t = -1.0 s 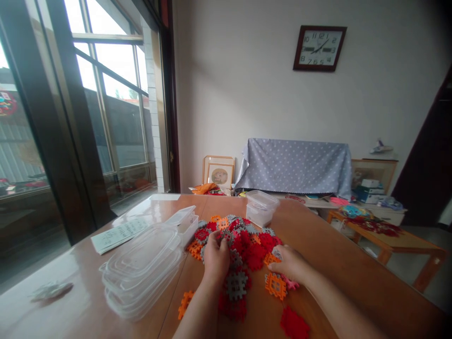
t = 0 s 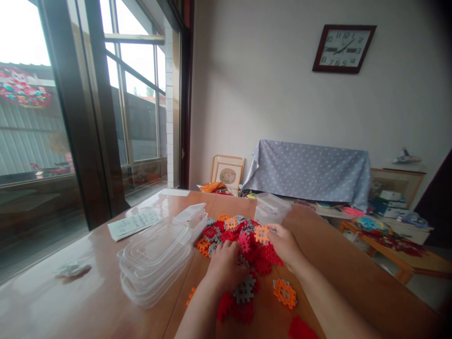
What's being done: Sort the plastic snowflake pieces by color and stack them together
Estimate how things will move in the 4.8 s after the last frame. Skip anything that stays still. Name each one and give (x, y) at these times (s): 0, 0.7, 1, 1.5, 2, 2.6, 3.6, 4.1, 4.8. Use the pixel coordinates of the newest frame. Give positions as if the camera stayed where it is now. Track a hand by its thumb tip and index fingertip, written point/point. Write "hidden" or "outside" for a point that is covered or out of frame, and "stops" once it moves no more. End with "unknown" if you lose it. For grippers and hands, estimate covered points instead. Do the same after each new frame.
orange lattice snowflake piece: (285, 293) (285, 293) (285, 293) (288, 288) (300, 307) (277, 268) hidden hidden hidden
gray lattice snowflake piece: (282, 290) (282, 290) (282, 290) (281, 288) (291, 308) (269, 268) hidden hidden hidden
solid red snowflake piece: (302, 331) (302, 331) (302, 331) (302, 331) outside hidden hidden hidden hidden
left hand: (242, 269)/(241, 258) (246, 254)/(250, 250) (257, 265)/(262, 263) (264, 275)/(272, 276) (264, 273)/(268, 273) (246, 246)/(247, 245) (251, 250)/(251, 249) (282, 294)/(287, 283) (289, 308)/(286, 289)

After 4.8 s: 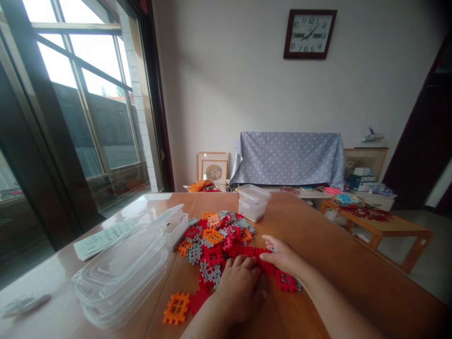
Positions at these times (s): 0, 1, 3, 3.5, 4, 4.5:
left hand: (267, 297)/(265, 278) (259, 284)/(259, 274) (202, 229)/(208, 232) (196, 229)/(203, 233) (201, 229)/(204, 230) (213, 239)/(209, 232)
right hand: (262, 254)/(262, 235) (256, 249)/(254, 240) (278, 286)/(268, 261) (242, 231)/(243, 226) unknown

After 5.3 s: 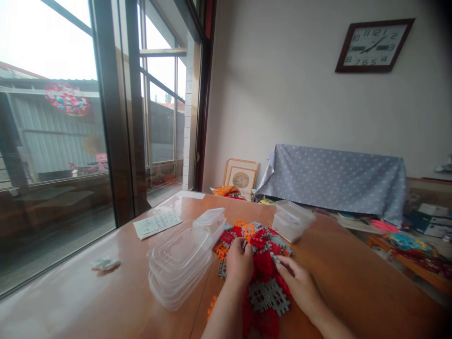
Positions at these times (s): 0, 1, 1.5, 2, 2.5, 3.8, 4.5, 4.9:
solid gray snowflake piece: hidden hidden hidden (258, 252) (257, 252) (253, 241) (305, 274) (306, 280)
gray lattice snowflake piece: hidden hidden hidden hidden (293, 275) (259, 260) stops
right hand: (278, 265)/(274, 259) (302, 252)/(294, 254) (309, 250)/(301, 255) (287, 303)/(284, 275) (291, 273)/(294, 276) (285, 263)/(280, 255) (303, 280)/(297, 266) (303, 280)/(299, 272)

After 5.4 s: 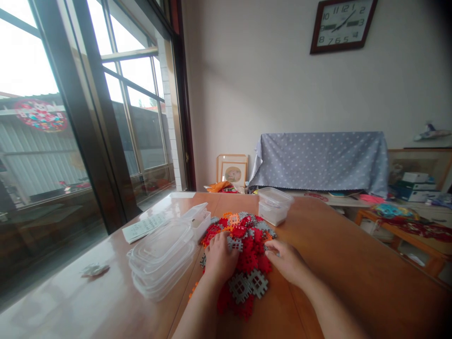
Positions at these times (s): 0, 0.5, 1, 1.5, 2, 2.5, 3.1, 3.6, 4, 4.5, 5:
solid gray snowflake piece: hidden hidden hidden (240, 236) (263, 243) (286, 257) stops
left hand: (230, 250)/(229, 236) (224, 250)/(224, 233) (224, 239)/(227, 235) (242, 239)/(241, 231) (256, 247)/(252, 239) (248, 240)/(246, 241) (239, 238)/(238, 238) (222, 241)/(222, 234) (238, 249)/(236, 243) (236, 247)/(237, 238) (238, 256)/(238, 251)
right hand: (268, 252)/(264, 246) (263, 254)/(261, 251) (251, 263)/(248, 254) (258, 250)/(255, 234) (266, 253)/(263, 235) (290, 266)/(283, 249) (291, 266)/(284, 247) (257, 286)/(252, 250) (250, 275)/(243, 252) (254, 244)/(252, 240) (249, 235)/(253, 240)

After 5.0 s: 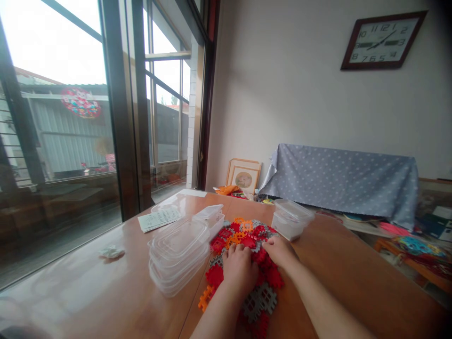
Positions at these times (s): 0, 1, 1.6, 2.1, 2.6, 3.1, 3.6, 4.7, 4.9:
solid gray snowflake piece: hidden (249, 238) (249, 245) (268, 248) (308, 270) (306, 275) (306, 275) (315, 276) (315, 276)
left hand: (254, 265)/(253, 259) (241, 242)/(244, 241) (249, 242)/(246, 237) (261, 255)/(260, 239) (264, 251)/(263, 247) (267, 254)/(265, 251) stops
right hand: (265, 244)/(269, 250) (259, 240)/(260, 237) (259, 252)/(258, 247) (268, 256)/(266, 239) (313, 279)/(305, 261) (311, 287)/(300, 265) (310, 289)/(300, 264) (318, 290)/(307, 267) (317, 291)/(306, 266)

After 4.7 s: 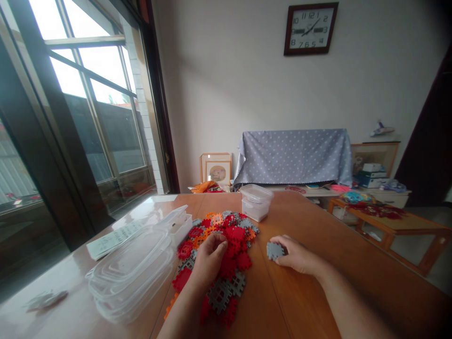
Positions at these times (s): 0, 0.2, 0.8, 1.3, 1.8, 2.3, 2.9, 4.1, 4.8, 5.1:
solid gray snowflake piece: (275, 250) (275, 251) hidden hidden (285, 252) stops
left hand: (229, 243)/(227, 243) (228, 243)/(227, 244) (239, 272)/(238, 253) (227, 251)/(226, 243) (248, 241)/(246, 223) (243, 253)/(242, 248) (259, 238)/(253, 220) (255, 230)/(257, 225) (228, 221)/(229, 222) (220, 215)/(217, 211)
right hand: (280, 261)/(270, 244) (279, 262)/(270, 243) (252, 260)/(249, 259) (260, 250)/(257, 253) (274, 236)/(269, 240) (275, 235)/(271, 238) (282, 227)/(277, 233) stops

